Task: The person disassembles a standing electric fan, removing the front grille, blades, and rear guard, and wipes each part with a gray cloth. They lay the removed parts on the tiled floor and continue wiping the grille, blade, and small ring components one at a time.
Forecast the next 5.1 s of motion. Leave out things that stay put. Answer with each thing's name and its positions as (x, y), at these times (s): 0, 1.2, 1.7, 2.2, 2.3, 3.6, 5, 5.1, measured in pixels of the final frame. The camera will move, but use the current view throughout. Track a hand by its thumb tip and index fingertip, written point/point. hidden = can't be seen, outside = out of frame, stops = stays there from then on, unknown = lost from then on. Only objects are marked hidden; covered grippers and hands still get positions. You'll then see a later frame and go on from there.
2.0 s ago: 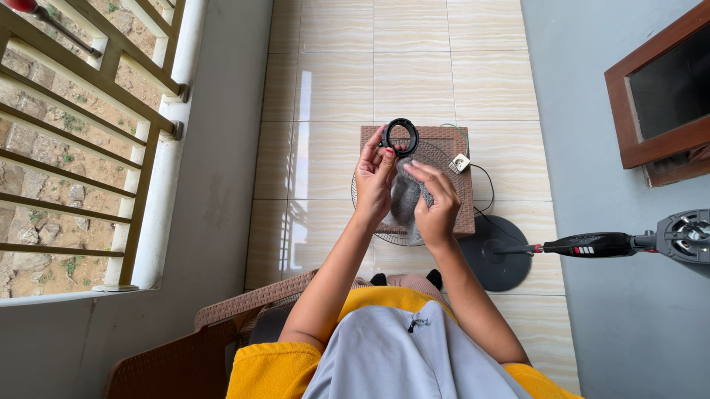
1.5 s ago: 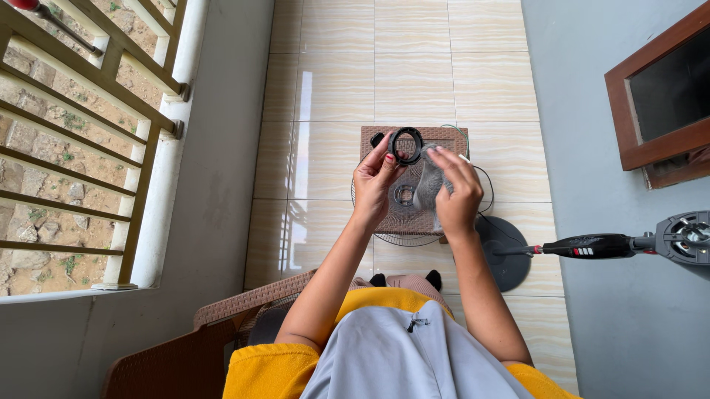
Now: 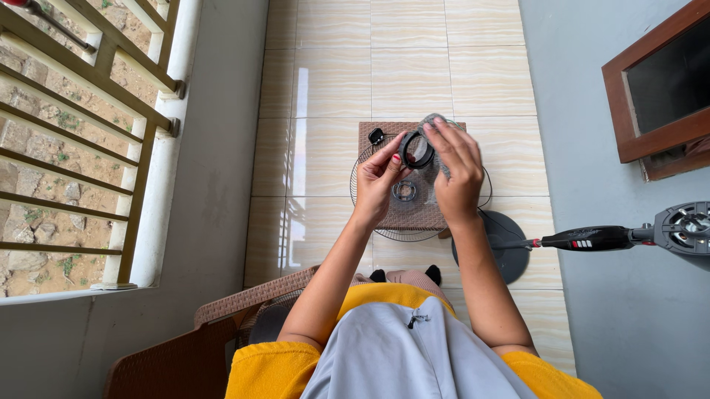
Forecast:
gray cloth: (433, 155) (436, 177) (434, 163) (451, 174) (447, 167) (424, 205) (438, 164) (435, 166)
left hand: (400, 155)/(401, 132) (412, 161)/(410, 139) (399, 155)/(396, 134) (404, 165)/(402, 141) (408, 167)/(406, 145) (391, 155)/(391, 136) (411, 171)/(406, 151) (404, 169)/(400, 150)
right hand: (450, 155)/(427, 130) (451, 180)/(429, 161) (440, 189)/(418, 174) (475, 172)/(463, 145) (468, 167)/(448, 145) (442, 189)/(426, 168) (436, 179)/(422, 160) (434, 187)/(417, 168)

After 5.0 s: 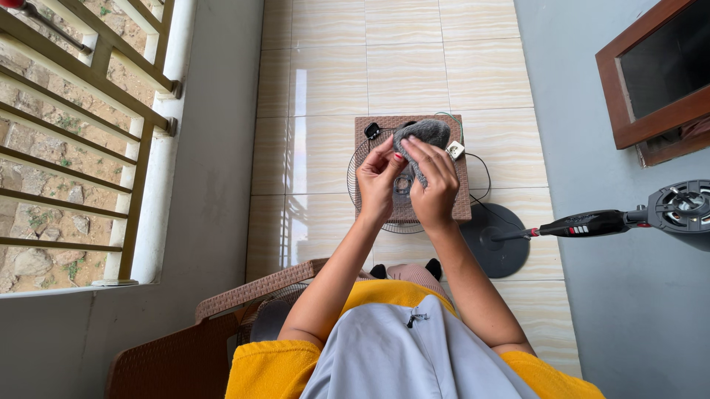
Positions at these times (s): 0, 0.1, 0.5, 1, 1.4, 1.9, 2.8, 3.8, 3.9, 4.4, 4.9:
gray cloth: (423, 144) (420, 147) (414, 165) (411, 183) (422, 178) (424, 149) (409, 167) (435, 156) (432, 139) (425, 162) (421, 134)
left hand: (400, 155)/(394, 136) (392, 153)/(389, 135) (396, 151)/(394, 136) (394, 147)/(393, 125) (398, 152)/(395, 130) (402, 155)/(401, 135) (388, 143)/(385, 125) (398, 151)/(396, 132) (405, 153)/(402, 133) (395, 149)/(393, 129) (399, 148)/(401, 132)
right hand: (422, 161)/(406, 140) (420, 168)/(402, 149) (406, 164)/(416, 149) (425, 147)/(432, 134) (426, 144)/(440, 134) (438, 148)/(421, 128) (426, 165)/(415, 139) (453, 144)/(448, 118) (438, 140)/(429, 116) (430, 172)/(412, 159) (422, 154)/(405, 130)

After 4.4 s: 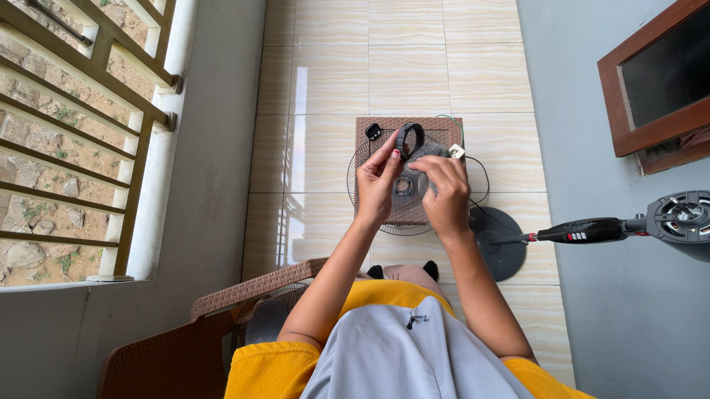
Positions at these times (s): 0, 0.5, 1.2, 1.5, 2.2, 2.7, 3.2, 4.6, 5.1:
black plastic ring nut: (410, 141) (410, 142) (410, 143) (419, 147) (412, 143) (405, 136) (410, 142) (427, 174) (432, 190)
gray cloth: (427, 166) (424, 139) (430, 176) (448, 159) (439, 162) (415, 179) (426, 167) (464, 214) (460, 219)
left hand: (397, 153)/(396, 132) (401, 151)/(404, 136) (392, 150)/(396, 134) (405, 156)/(406, 137) (392, 149)/(396, 132) (391, 149)/(388, 131) (399, 156)/(394, 136) (418, 175)/(420, 160) (430, 178)/(428, 167)
right hand: (433, 177)/(414, 164) (425, 158)/(409, 134) (449, 171)/(434, 158) (465, 153)/(455, 134) (453, 140)/(449, 118) (425, 172)/(424, 152) (430, 179)/(412, 161) (458, 169)/(460, 160) (445, 176)/(451, 176)

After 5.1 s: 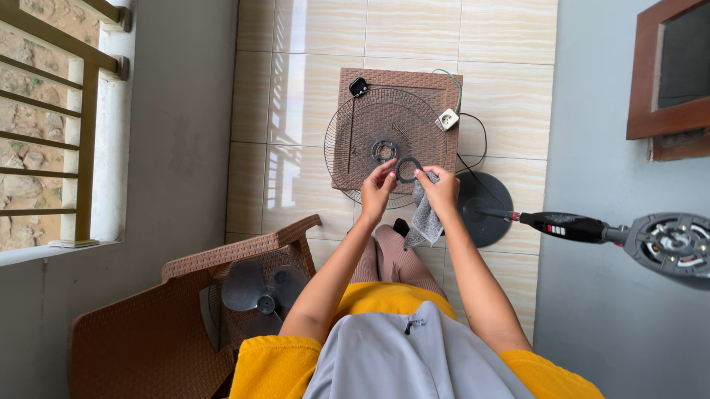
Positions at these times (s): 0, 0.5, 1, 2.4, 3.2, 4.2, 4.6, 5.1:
gray cloth: (425, 216) (417, 194) (410, 184) (363, 223) (294, 335) (267, 315) (267, 318) (265, 331)
translucent three-blade fan propeller: (265, 303) (265, 303) (265, 303) (265, 303) (265, 303) (265, 303) (265, 306) (255, 313)
left hand: (397, 168)/(398, 153) (411, 171)/(401, 146) (410, 161)/(399, 139) (352, 215)/(347, 218) (268, 360)/(241, 358) (276, 320)/(256, 322) (278, 318)/(261, 319) (272, 337)/(259, 335)
right hand: (414, 167)/(422, 166) (412, 153)/(420, 152) (406, 144)/(413, 142) (351, 228)/(352, 203) (280, 328)/(280, 312) (250, 315)/(251, 302) (247, 317)/(239, 301) (256, 312)/(241, 306)

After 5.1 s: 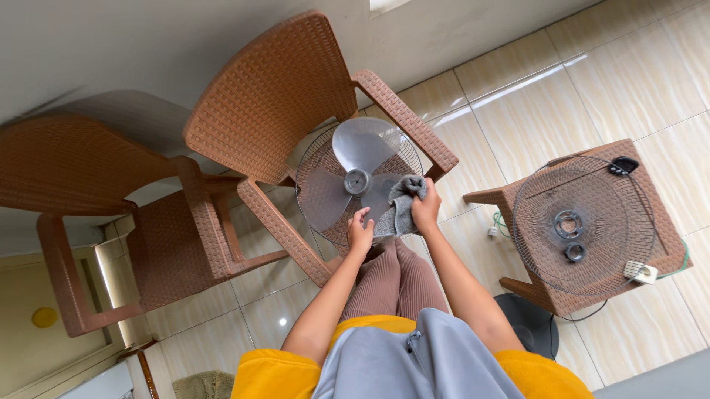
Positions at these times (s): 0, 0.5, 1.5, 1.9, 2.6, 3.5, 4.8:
gray cloth: (402, 206) (501, 231) (675, 370) outside outside outside outside
translucent three-blade fan propeller: (356, 182) (444, 151) (548, 240) (571, 260) (589, 266) (637, 296) (696, 314)
left hand: (375, 214)/(369, 199) (432, 184)/(425, 160) (594, 255)/(601, 189) (622, 271)/(655, 208) (646, 281)/outside (703, 318)/outside outside
right hand: (416, 187)/(419, 169) (525, 212)/(539, 211) outside outside outside outside outside

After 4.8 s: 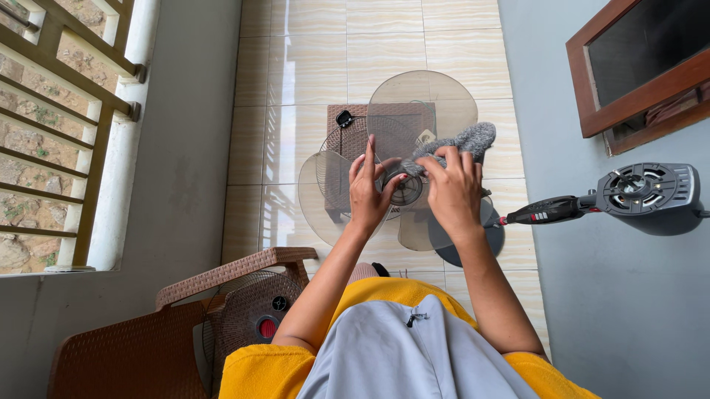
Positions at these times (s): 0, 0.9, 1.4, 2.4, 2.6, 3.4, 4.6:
gray cloth: (455, 150) (448, 135) (455, 115) (449, 150) (473, 132) (445, 150) (452, 168)
translucent three-blade fan propeller: (401, 183) (406, 195) (410, 204) (387, 195) (381, 188) (399, 195) (385, 178)
left hand: (404, 177)/(369, 138) (407, 187)/(396, 163) (414, 198)/(398, 165) (387, 184)/(366, 156) (382, 179)/(358, 154) (404, 188)/(384, 160) (385, 170)/(358, 148)
right hand: (431, 174)/(419, 163) (414, 159)/(412, 141) (409, 122)/(411, 97) (450, 145)/(456, 123) (462, 139)/(475, 116) (412, 158)/(416, 130) (407, 177)/(411, 156)

